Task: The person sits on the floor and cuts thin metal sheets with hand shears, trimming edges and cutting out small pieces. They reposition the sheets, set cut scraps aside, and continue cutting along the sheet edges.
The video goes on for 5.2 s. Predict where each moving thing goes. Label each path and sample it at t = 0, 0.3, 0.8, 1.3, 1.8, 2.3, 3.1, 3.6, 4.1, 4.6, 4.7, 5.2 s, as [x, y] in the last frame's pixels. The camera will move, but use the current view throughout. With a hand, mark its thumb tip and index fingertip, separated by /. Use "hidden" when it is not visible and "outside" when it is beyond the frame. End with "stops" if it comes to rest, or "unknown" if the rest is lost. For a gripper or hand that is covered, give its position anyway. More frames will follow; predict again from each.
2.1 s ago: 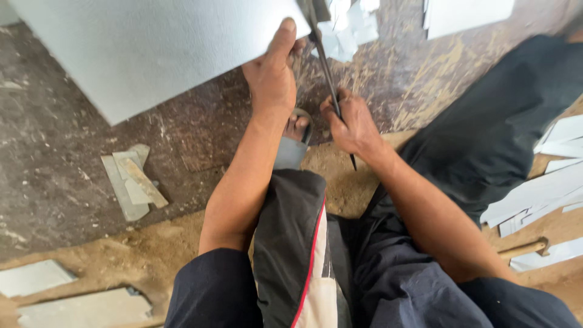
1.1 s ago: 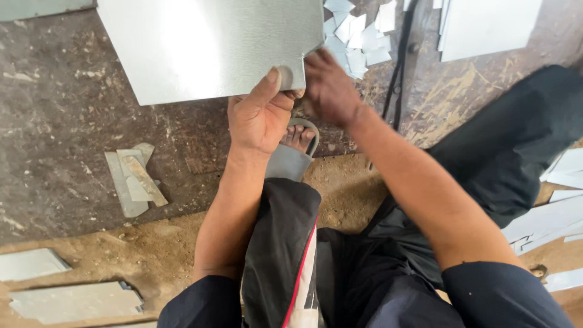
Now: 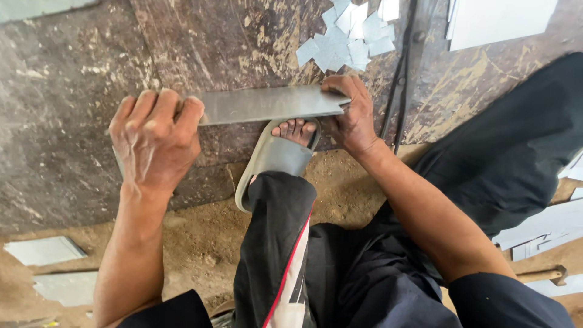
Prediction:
large hand shears: [410, 64] [410, 64] [410, 64] [410, 64] [410, 64] [410, 64] [410, 64] [413, 63] [425, 79] [371, 98] [356, 118] [330, 105]
notched metal sheets: [241, 106] [240, 109] [234, 106] [285, 42] [277, 37] [279, 46] [282, 51] [278, 52] [280, 46] [290, 47] [299, 44] [307, 43]
left hand: [186, 104]/[187, 117] [183, 109]/[189, 119] [189, 109]/[191, 113] [262, 41]/[261, 27] [258, 79]/[253, 66] [267, 86]/[236, 58] [249, 78]/[254, 76] [248, 78]/[252, 81] [250, 78]/[253, 82] [258, 72]/[261, 78] [264, 67]/[267, 73] [269, 64]/[272, 70]
right hand: [327, 107]/[327, 89] [321, 109]/[323, 90] [314, 107]/[325, 76] [323, 81]/[322, 96] [312, 54]/[318, 56] [312, 71]/[329, 27] [315, 74]/[328, 28] [383, 122]/[409, 120] [412, 120]/[408, 119] [379, 158]/[376, 161] [377, 170]/[371, 167] [358, 146]/[368, 160]

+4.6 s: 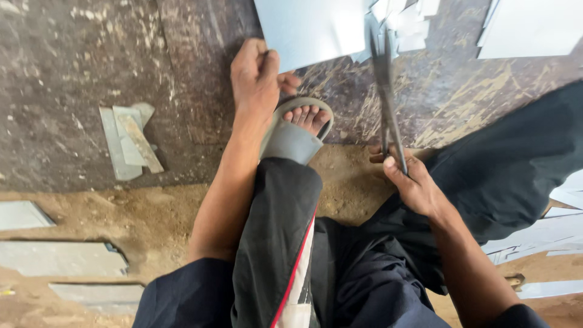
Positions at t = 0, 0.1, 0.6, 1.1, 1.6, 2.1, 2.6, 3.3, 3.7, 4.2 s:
large hand shears: [385, 96] [366, 114] [341, 97] [340, 96] [337, 94] [331, 89] [350, 114] [360, 97] [361, 95] [355, 91]
notched metal sheets: [312, 27] [322, 25] [330, 25] [328, 23] [327, 17] [318, 11] [327, 2] outside stops
left hand: [273, 49]/[275, 56] [280, 45]/[282, 52] [287, 42]/[289, 49] [288, 41]/[290, 47] [289, 45]/[293, 48] [286, 41]/[290, 42] [300, 30]/[295, 24] [300, 37]/[293, 30] stops
right hand: [382, 157]/[377, 160] [379, 169]/[371, 166] [364, 143]/[369, 158] [360, 138]/[362, 149] [354, 133]/[367, 144] [351, 128]/[356, 139] [361, 159]/[350, 152] [356, 139]/[333, 139] [353, 137]/[335, 149] [343, 132]/[338, 152]

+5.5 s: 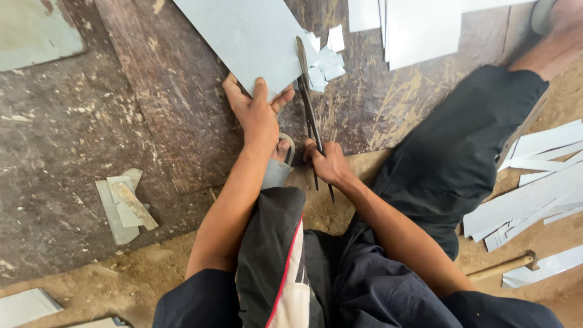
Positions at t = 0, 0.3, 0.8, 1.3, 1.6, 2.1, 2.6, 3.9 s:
large hand shears: [310, 109] [315, 140] [312, 117] [328, 114] [313, 112] [303, 117] [308, 118] [295, 120]
notched metal sheets: [248, 38] [222, 54] [214, 87] [211, 92] [213, 99] [219, 101] [222, 102] [215, 102]
left hand: [259, 80]/[244, 67] [210, 80]/[200, 64] [189, 95]/[179, 75] [184, 99]/[174, 77] [182, 105]/[175, 85] [184, 105]/[182, 90] [185, 107]/[181, 92] [186, 107]/[178, 87]
right hand: [309, 143]/[308, 160] [342, 173]/[341, 177] [353, 130]/[386, 130] [368, 122]/[404, 120] [358, 123]/[378, 122] [336, 129]/[350, 121] [343, 128]/[359, 116] [320, 131]/[342, 132]

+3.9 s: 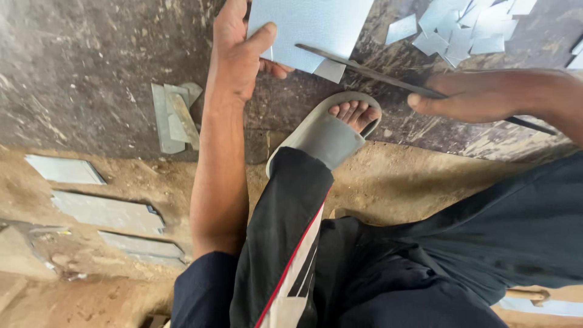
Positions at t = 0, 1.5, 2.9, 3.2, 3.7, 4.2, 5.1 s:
large hand shears: [392, 82] outside stops
notched metal sheets: [310, 29] outside outside outside [434, 11] [281, 0] [314, 5]
small square metal scrap: [330, 70] [398, 15] hidden hidden hidden hidden hidden
left hand: [273, 24]/outside outside outside [384, 26]/[387, 2] outside [226, 28]/[227, 15] [371, 68]/[384, 49]
right hand: [413, 104]/[436, 113] [398, 27]/[424, 15] [355, 51]/[348, 38] [431, 56]/[431, 44] [422, 106]/[414, 102] [371, 59]/[379, 51] [440, 74]/[419, 55]

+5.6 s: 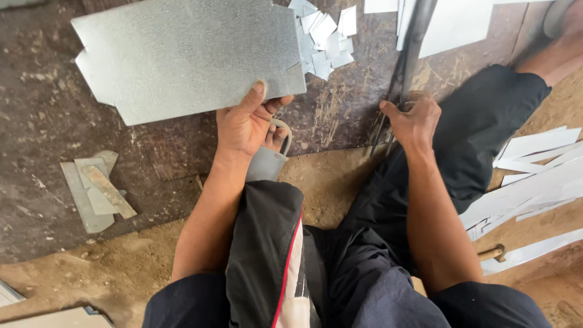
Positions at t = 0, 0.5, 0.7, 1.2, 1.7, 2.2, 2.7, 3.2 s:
large hand shears: [407, 59] [410, 78] [428, 72] [331, 75] [325, 67] [320, 69] [319, 77] [313, 76]
notched metal sheets: [191, 56] [195, 48] [198, 39] [200, 26] [193, 29] [174, 23] [185, 26] [186, 33]
left hand: [258, 86]/[262, 72] [263, 71]/[266, 55] [270, 53]/[273, 38] [280, 25]/[279, 15] [281, 23]/[286, 18] [269, 20]/[273, 13] [272, 40]/[271, 22] [272, 49]/[263, 34]
right hand: [386, 103]/[408, 101] [382, 123]/[377, 129] [365, 119]/[353, 136] [330, 136]/[322, 127] [327, 124]/[320, 107] [323, 118]/[321, 123] [319, 119]/[316, 121] [315, 125]/[314, 115]

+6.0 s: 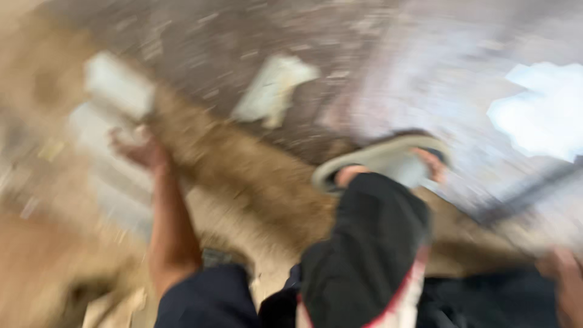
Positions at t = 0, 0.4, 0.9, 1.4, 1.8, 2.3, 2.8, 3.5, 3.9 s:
bunch of rectangular metal sheets: outside outside outside outside outside outside [516, 87] [523, 87] [561, 155]
left hand: [140, 121]/[102, 126] [390, 88]/[388, 64] [423, 121]/[434, 105] [408, 109]/[415, 96] [417, 116]/[423, 103] [450, 106]/[462, 93] [458, 73]/[470, 60] [474, 63]/[475, 46] [508, 95]/[513, 91]

